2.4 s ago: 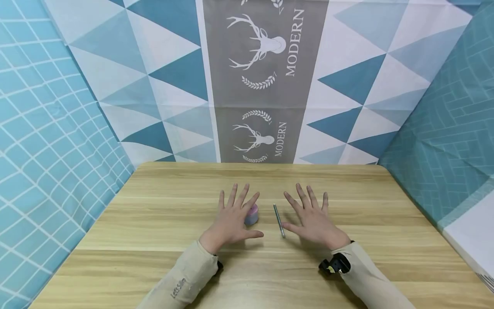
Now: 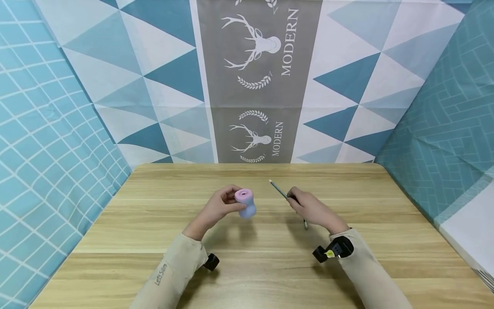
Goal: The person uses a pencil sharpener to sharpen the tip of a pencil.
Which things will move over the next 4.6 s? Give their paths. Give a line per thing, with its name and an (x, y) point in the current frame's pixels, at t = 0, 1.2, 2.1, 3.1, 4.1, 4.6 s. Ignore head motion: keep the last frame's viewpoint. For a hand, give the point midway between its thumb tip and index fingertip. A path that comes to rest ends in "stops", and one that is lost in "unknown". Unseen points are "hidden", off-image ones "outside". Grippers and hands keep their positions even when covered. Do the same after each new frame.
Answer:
lavender and pink pencil sharpener: (245, 203) (249, 209) (251, 213) stops
green pencil: (285, 196) (279, 206) (275, 213) stops
left hand: (241, 202) (248, 205) (252, 207) stops
right hand: (284, 201) (282, 208) (269, 217) (267, 216) stops

